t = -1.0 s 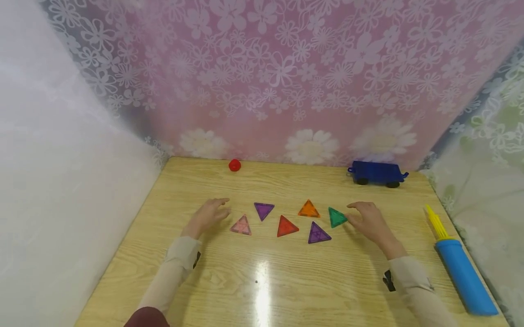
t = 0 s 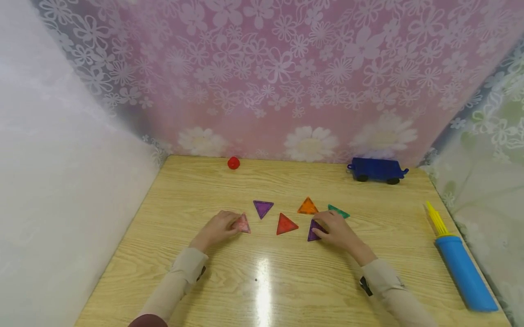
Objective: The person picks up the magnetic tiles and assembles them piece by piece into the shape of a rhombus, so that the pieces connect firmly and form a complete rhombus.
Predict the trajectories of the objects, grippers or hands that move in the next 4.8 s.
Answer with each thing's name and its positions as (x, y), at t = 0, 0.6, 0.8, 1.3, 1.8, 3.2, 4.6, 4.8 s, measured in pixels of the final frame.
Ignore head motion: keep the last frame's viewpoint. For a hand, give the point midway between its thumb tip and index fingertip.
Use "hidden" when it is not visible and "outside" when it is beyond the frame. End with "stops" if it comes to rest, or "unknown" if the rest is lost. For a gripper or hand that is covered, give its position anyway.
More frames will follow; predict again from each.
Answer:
pink triangular magnetic tile: (242, 224) (242, 224) (242, 225) (245, 228) (247, 233) (247, 233) (260, 232) (261, 232)
red triangular magnetic tile: (286, 224) (284, 224) (284, 225) (285, 229) (286, 233) (286, 232) (277, 231) (277, 231)
left hand: (247, 222) (246, 225) (247, 225) (250, 229) (252, 233) (258, 231) (269, 229) (269, 228)
right hand: (318, 223) (301, 232) (299, 233) (300, 237) (300, 237) (286, 228) (280, 226) (280, 228)

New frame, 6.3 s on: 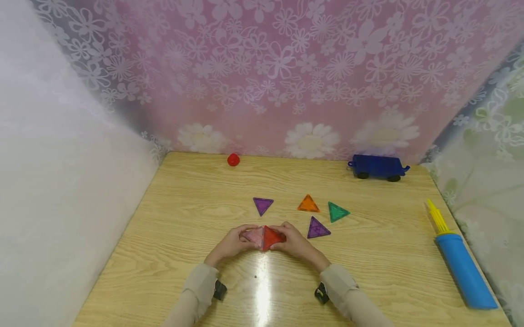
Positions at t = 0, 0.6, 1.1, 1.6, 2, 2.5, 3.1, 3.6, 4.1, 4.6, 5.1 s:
purple triangular magnetic tile: (263, 204) (263, 204) (263, 204) (263, 204) (263, 205) (271, 212) (275, 214) (275, 214) (278, 215) (280, 217) (282, 220)
right hand: (274, 236) (274, 238) (273, 225) (268, 219) (268, 218) (278, 223) (283, 216) (280, 214) (282, 216) (286, 217) (288, 218)

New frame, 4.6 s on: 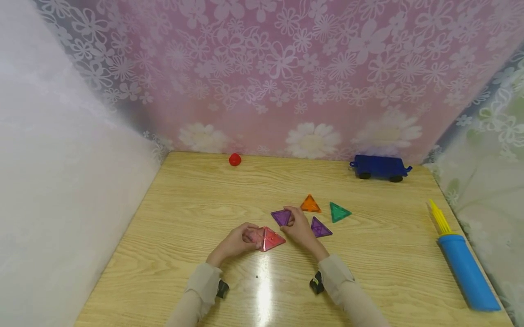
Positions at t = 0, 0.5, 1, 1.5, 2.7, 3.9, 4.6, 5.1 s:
pink triangular magnetic tile: (257, 236) (257, 233) (256, 232) (257, 232) (257, 231) (260, 233) (258, 231) (252, 226)
red triangular magnetic tile: (271, 240) (270, 239) (269, 238) (268, 238) (265, 236) (266, 237) (266, 233) (261, 226)
purple triangular magnetic tile: (282, 217) (283, 220) (281, 228) (279, 228) (271, 229) (268, 228) (267, 225) (260, 218)
left hand: (265, 236) (261, 232) (261, 232) (261, 231) (265, 229) (270, 230) (268, 230) (262, 223)
right hand: (288, 217) (290, 218) (287, 225) (287, 223) (275, 228) (273, 228) (285, 228) (308, 228)

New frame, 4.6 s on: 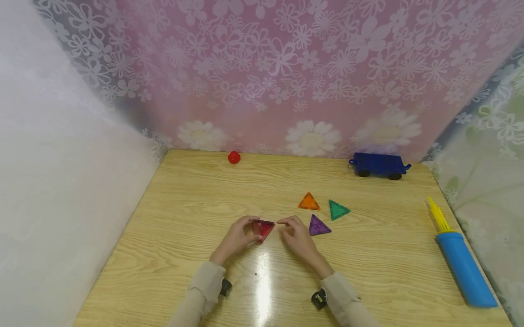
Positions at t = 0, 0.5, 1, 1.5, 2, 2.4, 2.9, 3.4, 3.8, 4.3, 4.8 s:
pink triangular magnetic tile: (257, 229) (251, 224) (248, 218) stops
red triangular magnetic tile: (265, 231) (260, 224) (256, 218) stops
purple triangular magnetic tile: (266, 223) (259, 216) (255, 211) stops
purple triangular magnetic tile: (318, 226) (318, 226) (317, 227) (313, 228) (297, 232) (284, 237) stops
left hand: (267, 228) (261, 221) (258, 217) (258, 217) (258, 217) (258, 217) (257, 217) (265, 213) (285, 236) (287, 245) (285, 246)
right hand: (284, 226) (307, 226) (322, 227) (319, 229) (304, 232) (292, 237) (291, 237) (301, 227) (307, 220) (308, 215) (309, 215)

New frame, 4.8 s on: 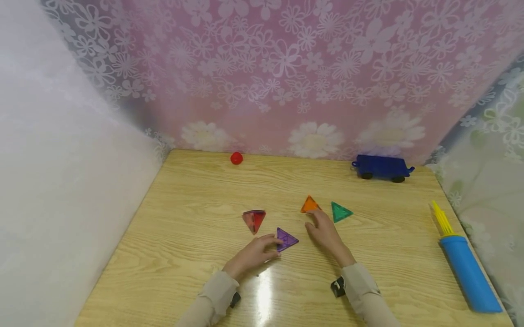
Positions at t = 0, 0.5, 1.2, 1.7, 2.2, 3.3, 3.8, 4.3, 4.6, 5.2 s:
orange triangular magnetic tile: (309, 205) (310, 216) (311, 225) (312, 225) (312, 228) (298, 233) stops
left hand: (287, 248) (286, 247) (287, 244) (286, 234) (287, 236) (288, 230) (288, 232) (287, 235) (287, 235) (290, 232)
right hand: (312, 217) (315, 225) (320, 231) (317, 227) (317, 227) (302, 231) (301, 230) (301, 234) stops

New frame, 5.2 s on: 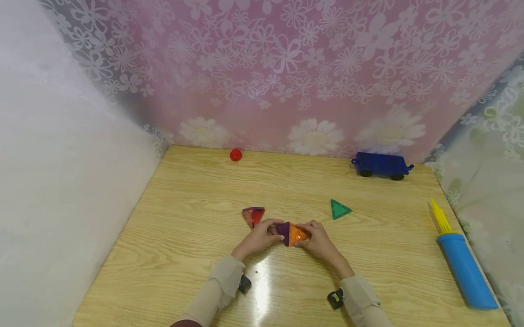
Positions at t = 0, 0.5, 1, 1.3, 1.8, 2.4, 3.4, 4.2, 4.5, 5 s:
green triangular magnetic tile: (339, 209) (339, 209) (339, 209) (338, 209) (334, 212) (324, 218) (324, 219) (318, 221) (312, 222) (306, 224)
right hand: (300, 234) (300, 234) (324, 217) (337, 214) (337, 217) (329, 223) (332, 220) (327, 220) (320, 221) (314, 224)

